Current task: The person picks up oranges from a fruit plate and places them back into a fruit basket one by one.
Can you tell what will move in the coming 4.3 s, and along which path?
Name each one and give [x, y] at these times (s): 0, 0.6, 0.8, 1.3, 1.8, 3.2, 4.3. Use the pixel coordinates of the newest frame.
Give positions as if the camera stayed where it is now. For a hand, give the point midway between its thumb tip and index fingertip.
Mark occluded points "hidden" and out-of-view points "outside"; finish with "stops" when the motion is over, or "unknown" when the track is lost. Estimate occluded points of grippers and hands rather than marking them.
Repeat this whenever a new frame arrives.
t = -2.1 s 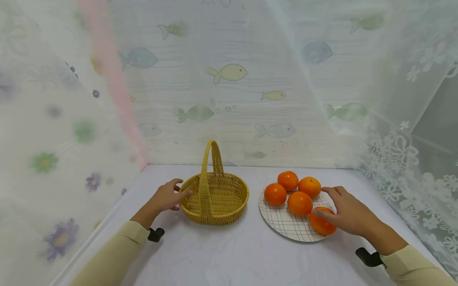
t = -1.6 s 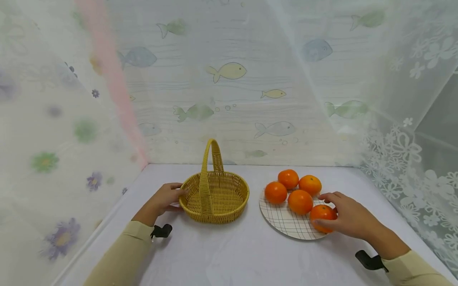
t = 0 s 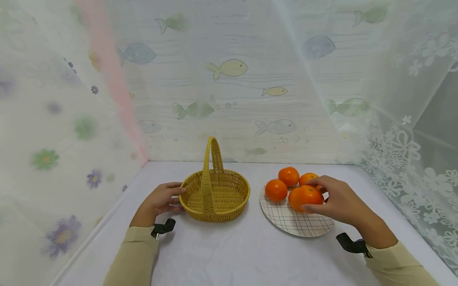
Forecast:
orange: [309, 199] [282, 190] [274, 188] [260, 187] [244, 186] [235, 194] [234, 195]
right hand: [301, 197] [275, 189] [269, 187] [253, 187] [239, 184] [229, 192] [235, 186]

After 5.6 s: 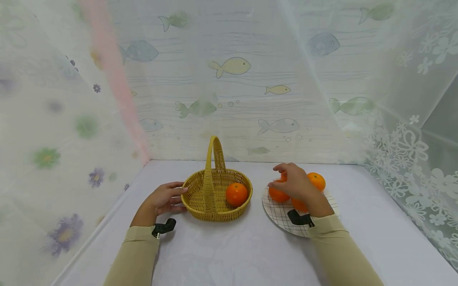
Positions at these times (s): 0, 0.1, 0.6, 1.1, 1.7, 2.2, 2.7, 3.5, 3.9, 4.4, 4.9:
orange: [279, 191] [279, 191] [279, 191] [280, 191] [281, 187] [281, 180] [280, 178] [270, 176] [264, 177] [255, 181] [251, 184]
right hand: [269, 178] [271, 179] [275, 187] [275, 188] [276, 183] [274, 177] [268, 173] [262, 173] [256, 175] [249, 179] [246, 182]

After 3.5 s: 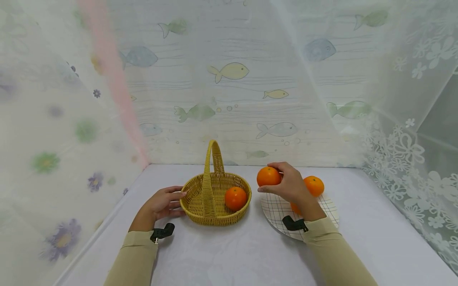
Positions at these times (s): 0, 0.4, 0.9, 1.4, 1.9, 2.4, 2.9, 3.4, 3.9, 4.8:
orange: [236, 199] [236, 199] [236, 199] [236, 199] [233, 199] [231, 200] [227, 201] [213, 201] [204, 199] [197, 201]
orange: [269, 179] [262, 180] [253, 184] [250, 187] [246, 188] [242, 189] [238, 193] [235, 198] [232, 199] [231, 203]
right hand: [260, 176] [255, 178] [248, 182] [245, 185] [241, 186] [238, 188] [234, 193] [231, 197] [230, 198] [230, 202]

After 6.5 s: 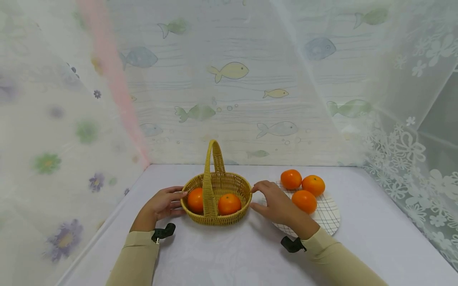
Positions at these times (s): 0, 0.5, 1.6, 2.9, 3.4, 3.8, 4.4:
orange: [304, 203] [304, 203] [305, 201] [285, 194] [275, 192] [265, 190] [259, 188]
right hand: [249, 199] [269, 198] [302, 202] [284, 194] [273, 192] [263, 191] [256, 188]

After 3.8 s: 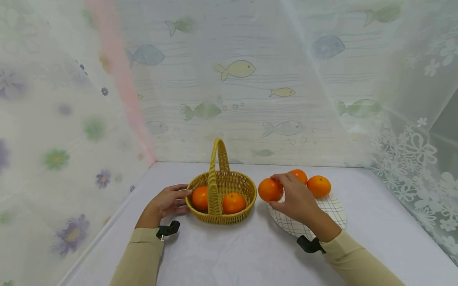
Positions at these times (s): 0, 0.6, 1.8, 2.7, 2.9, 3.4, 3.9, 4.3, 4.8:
orange: [234, 203] [234, 203] [230, 204] [221, 204] stops
orange: [270, 190] [264, 187] [245, 189] [241, 194] stops
right hand: [268, 190] [261, 187] [242, 189] [237, 193] [236, 194] [237, 194] [239, 193] [249, 189] [267, 181]

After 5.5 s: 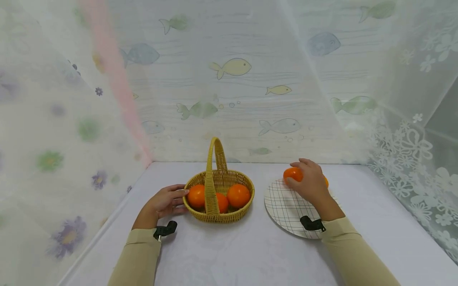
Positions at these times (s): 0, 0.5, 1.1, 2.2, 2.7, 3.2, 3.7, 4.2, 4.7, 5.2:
lighter orange: [318, 184] [318, 184] [315, 183] [316, 181] [315, 177] [311, 173] [305, 170] [295, 171] [277, 170] [267, 172]
right hand: [288, 172] [296, 171] [302, 175] [312, 177] [311, 173] [306, 168] [301, 166] [290, 167] [273, 168] [260, 169]

